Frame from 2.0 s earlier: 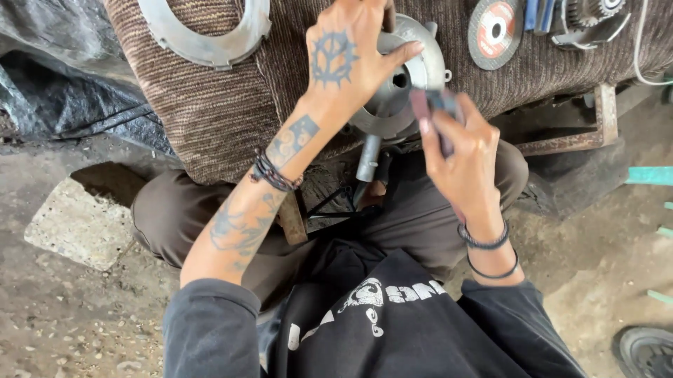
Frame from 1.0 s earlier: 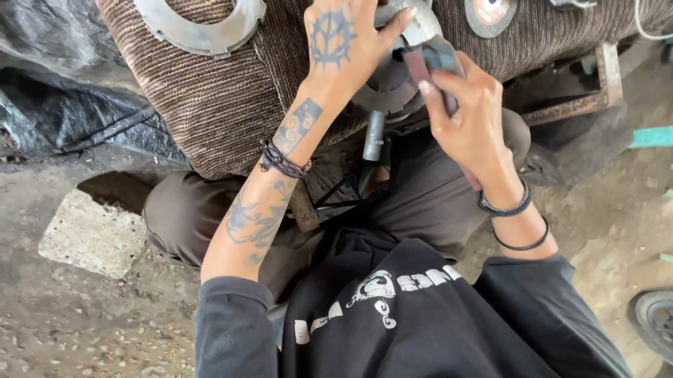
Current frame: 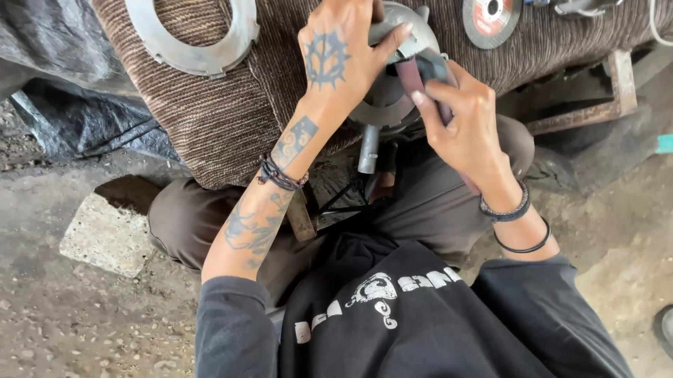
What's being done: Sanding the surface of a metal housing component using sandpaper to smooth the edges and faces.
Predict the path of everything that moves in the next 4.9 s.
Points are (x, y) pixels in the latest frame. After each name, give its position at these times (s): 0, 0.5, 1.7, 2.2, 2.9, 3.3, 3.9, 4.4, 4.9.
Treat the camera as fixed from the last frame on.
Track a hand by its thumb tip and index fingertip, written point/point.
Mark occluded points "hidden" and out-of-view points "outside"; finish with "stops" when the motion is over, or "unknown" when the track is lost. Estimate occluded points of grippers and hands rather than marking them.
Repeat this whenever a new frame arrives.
folded maroon sandpaper: (426, 82) (435, 77) (427, 126) (416, 130) (439, 78) (436, 72) (437, 76) (425, 110) (491, 93)
left hand: (416, 21)/(372, 23) (416, 23)/(373, 25) (421, 19)/(377, 7) (420, 20)/(375, 14) (421, 14)/outside (422, 21)/outside (416, 16)/outside (429, 19)/(386, 15) (421, 14)/(382, 15)
right hand: (413, 98)/(424, 115) (419, 91)/(424, 106) (425, 123)/(419, 124) (416, 128)/(416, 134) (432, 93)/(433, 108) (430, 83)/(433, 96) (427, 92)/(432, 109) (428, 118)/(425, 132) (477, 101)/(482, 120)

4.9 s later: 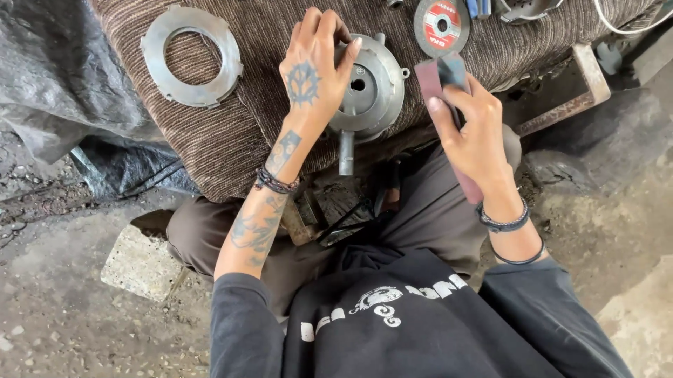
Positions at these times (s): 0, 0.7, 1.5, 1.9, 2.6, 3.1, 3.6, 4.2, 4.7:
folded maroon sandpaper: (442, 89) (394, 112) (394, 63) (395, 68) (393, 69) (394, 65) (389, 61) (387, 95) (438, 102)
notched metal ring plate: (352, 88) (341, 78) (352, 78) (348, 73) (351, 74) (351, 76) (352, 80) (347, 77) (325, 78)
left hand: (365, 34)/(339, 41) (363, 36)/(329, 25) (359, 35)/(338, 31) (358, 36)/(335, 33) (363, 32)/(335, 37) (364, 32)/(337, 37) (362, 33)/(335, 41) (362, 32)/(335, 37) (355, 56)/(315, 53)
right hand: (429, 98)/(442, 115) (388, 123)/(396, 132) (394, 80)/(404, 97) (391, 83)/(398, 99) (387, 71)/(401, 98) (389, 75)/(397, 99) (390, 73)/(394, 87) (383, 108)/(391, 121) (426, 111)/(431, 135)

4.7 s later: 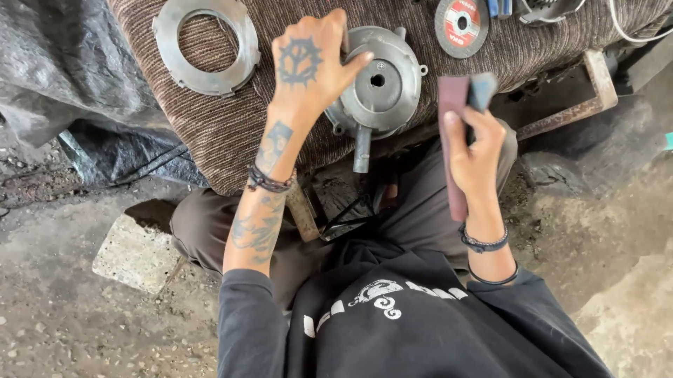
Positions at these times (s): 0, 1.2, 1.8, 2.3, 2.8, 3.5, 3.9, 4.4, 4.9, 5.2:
folded maroon sandpaper: (459, 105) (411, 87) (411, 85) (409, 86) (405, 78) (415, 93) (414, 83) (459, 126) (450, 109) (433, 96)
notched metal ring plate: (344, 73) (374, 92) (369, 89) (374, 90) (368, 87) (375, 92) (374, 89) (369, 91) (373, 92) (368, 86)
left hand: (376, 53)/(335, 48) (394, 48)/(359, 28) (390, 44)/(356, 45) (388, 40)/(352, 30) (364, 37)/(348, 46) (350, 35)/(355, 40) (349, 33)/(358, 41) (344, 32)/(357, 37) (399, 57)/(355, 29) (362, 53)/(334, 42)
right hand: (446, 113)/(448, 137) (409, 89)/(415, 112) (411, 88)/(415, 101) (407, 90)/(417, 111) (401, 84)/(408, 96) (411, 97)/(417, 108) (411, 87)/(424, 108) (450, 133)/(464, 159) (443, 113)/(459, 145) (430, 100)/(442, 128)

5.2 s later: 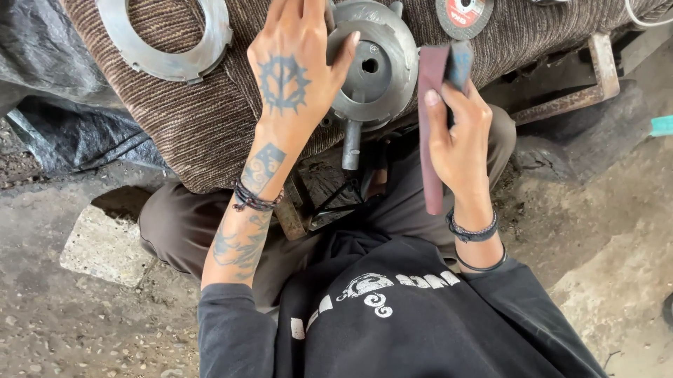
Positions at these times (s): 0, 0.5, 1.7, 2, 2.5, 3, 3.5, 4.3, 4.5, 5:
folded maroon sandpaper: (436, 86) (402, 51) (409, 33) (408, 36) (405, 86) (410, 81) (403, 73) (400, 93) (415, 53) (407, 73)
left hand: (357, 32)/(324, 18) (361, 15)/(338, 16) (365, 11)/outside (367, 12)/outside (366, 25)/outside (369, 19)/outside (368, 19)/(337, 22) stops
right hand: (433, 91)/(444, 122) (396, 75)/(400, 61) (404, 62)/(403, 62) (403, 62)/(405, 59) (402, 91)/(405, 97) (405, 94)/(408, 106) (406, 89)/(410, 104) (400, 104)/(406, 118) (414, 79)/(419, 97) (409, 79)/(414, 95)

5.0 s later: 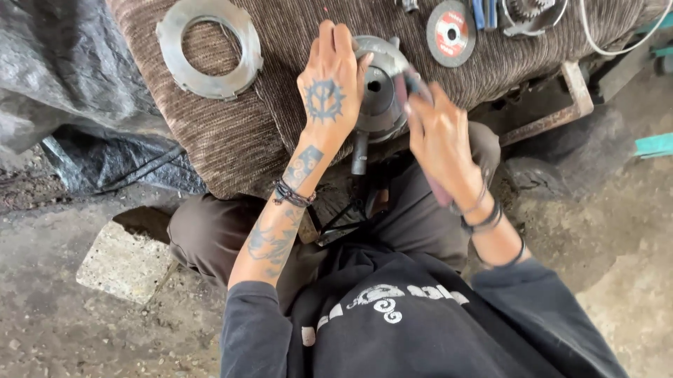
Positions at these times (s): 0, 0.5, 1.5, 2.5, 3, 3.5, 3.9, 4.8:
folded maroon sandpaper: (408, 90) (412, 99) (407, 112) (413, 72) (392, 38) (409, 59) (402, 56) (514, 23)
left hand: (376, 43)/(346, 50) (377, 45)/(348, 46) (376, 46)/(351, 50) (380, 47)/(351, 52) (367, 40)/(349, 48) (360, 45)/(348, 52) stops
right hand: (410, 95)/(414, 110) (409, 107)/(410, 120) (413, 119)/(405, 121) (414, 85)/(409, 90) (402, 60)/(398, 64) (409, 76)/(404, 78) (403, 75)/(388, 64) (508, 25)/(531, 54)

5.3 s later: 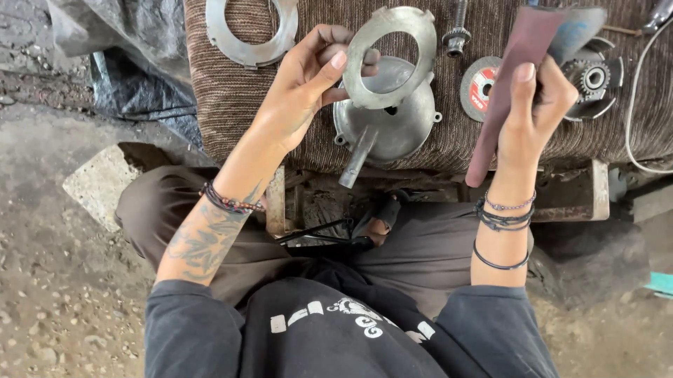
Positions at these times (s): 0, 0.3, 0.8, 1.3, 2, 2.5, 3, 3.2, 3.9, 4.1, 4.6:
folded maroon sandpaper: (523, 68) (530, 68) (543, 113) (530, 110) (520, 109) (530, 71) (445, 8) (411, 19) stops
notched metal ring plate: (390, 57) (408, 57) (423, 52) (327, 90) (412, 73) (409, 77) (386, 80) (380, 86) (369, 107) (375, 115) (371, 108)
flat blue metal file: (532, 3) (532, 3) (532, 3) (532, 3) (532, 3) (532, 3) (532, 3) (536, 5) (554, 11) (451, 37) (411, 120)
left hand: (345, 55)/(353, 44) (353, 67)/(378, 35) (360, 81)/(391, 56) (358, 77)/(384, 51) (375, 52)/(394, 32) (376, 52)/(394, 35) (356, 43)/(367, 34) (352, 49)/(361, 39) (355, 75)/(357, 66) (372, 93)/(362, 69) (386, 73)/(364, 72)
right hand: (529, 64)/(529, 103) (534, 68)/(535, 105) (569, 89)/(554, 92) (569, 85)/(542, 77) (548, 95)/(522, 82) (563, 39)/(545, 24) (469, 27)/outside (494, 17)/outside (565, 45)/(556, 35) (484, 70)/(474, 60) (434, 132)/(435, 130)

